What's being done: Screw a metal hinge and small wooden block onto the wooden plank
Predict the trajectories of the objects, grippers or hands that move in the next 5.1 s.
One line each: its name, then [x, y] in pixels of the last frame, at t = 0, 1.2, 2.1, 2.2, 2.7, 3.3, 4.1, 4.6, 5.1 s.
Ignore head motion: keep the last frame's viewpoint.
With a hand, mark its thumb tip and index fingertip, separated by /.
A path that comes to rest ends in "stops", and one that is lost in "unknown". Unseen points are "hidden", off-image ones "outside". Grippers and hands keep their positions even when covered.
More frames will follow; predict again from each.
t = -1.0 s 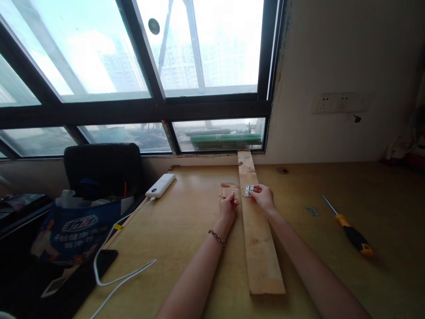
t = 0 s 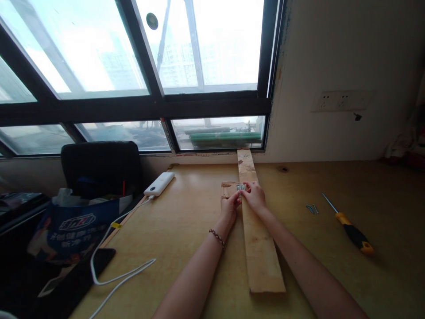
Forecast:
small metal screw: hidden hidden [280, 187] [263, 182] [241, 184] [240, 184] [240, 185] [239, 186] hidden
right hand: [242, 190]/[243, 184] [312, 200]/[309, 200] [280, 188]/[279, 187] [263, 183]/[263, 183] [242, 183]/[242, 183] [241, 184]/[240, 182] [241, 184]/[238, 183] [240, 185]/[240, 186] [263, 183]/[262, 182]

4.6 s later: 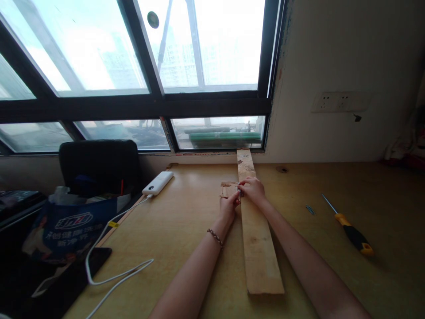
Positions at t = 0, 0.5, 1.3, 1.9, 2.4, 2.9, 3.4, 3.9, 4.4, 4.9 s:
small metal screw: hidden hidden hidden hidden [307, 207] [262, 189] [241, 184] stops
left hand: [239, 192]/[238, 191] [239, 192]/[237, 193] [238, 191]/[234, 193] [236, 191]/[233, 192] [237, 192]/[235, 193] [239, 192]/[236, 193] [239, 192]/[236, 191] [239, 192]/[237, 191] [233, 189]/[233, 192] [224, 192]/[226, 194]
right hand: [239, 185]/[239, 186] [262, 183]/[262, 182] [313, 203]/[312, 202] [312, 207]/[311, 206] [312, 207]/[311, 207] [266, 186]/[265, 185] [243, 182]/[243, 184] [242, 186]/[242, 187] stops

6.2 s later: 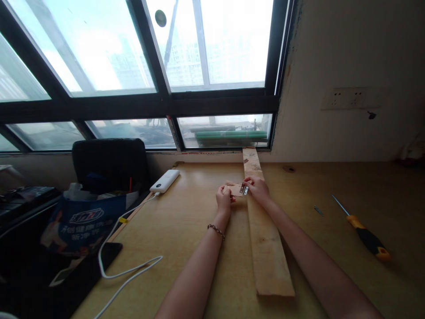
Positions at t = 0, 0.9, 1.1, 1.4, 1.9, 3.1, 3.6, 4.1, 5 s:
right hand: [245, 182]/[244, 183] [245, 183]/[245, 184] [245, 184]/[244, 184] [251, 177]/[249, 176] [249, 187]/[248, 182] [248, 185]/[248, 186] [249, 184]/[249, 186] [248, 184]/[248, 185] [270, 171]/[271, 181]

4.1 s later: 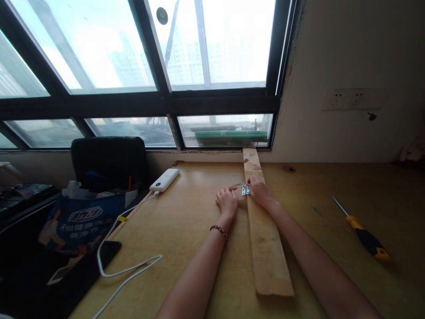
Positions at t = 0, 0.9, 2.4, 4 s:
black and yellow screwdriver: [363, 233] [363, 233] [281, 210] [221, 193]
left hand: [233, 191]/[230, 190] [237, 188]/[230, 183] [278, 202]/[281, 200] [229, 195]/[225, 193]
right hand: [249, 184]/[248, 185] [270, 171]/[271, 181] unknown

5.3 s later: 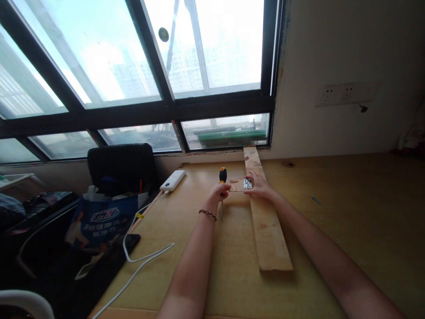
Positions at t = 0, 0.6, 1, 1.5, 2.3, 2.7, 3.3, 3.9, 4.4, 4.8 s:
black and yellow screwdriver: [223, 183] [193, 156] [213, 154] [219, 158] [223, 160] [225, 158] [234, 158] [235, 158] [231, 157] [231, 157]
left hand: [232, 186]/[227, 185] [207, 148]/[205, 156] [220, 147]/[220, 156] [229, 151]/[225, 157] [232, 152]/[229, 158] [235, 152]/[231, 158] [244, 152]/[241, 160] [245, 153]/[243, 160] [240, 155]/[238, 158] [241, 154]/[237, 159]

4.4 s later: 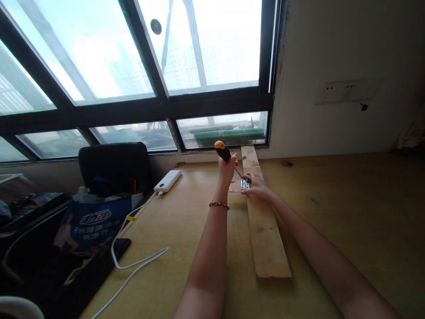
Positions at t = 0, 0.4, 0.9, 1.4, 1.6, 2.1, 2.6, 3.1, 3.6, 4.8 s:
left hand: [237, 154]/[234, 158] [237, 154]/[234, 159] [242, 158]/[230, 155] [235, 153]/[229, 153] [237, 153]/[228, 154] [242, 157]/[234, 157] [243, 160]/[232, 151] [240, 158]/[232, 154] [238, 159]/[228, 158] [234, 159]/[229, 155]

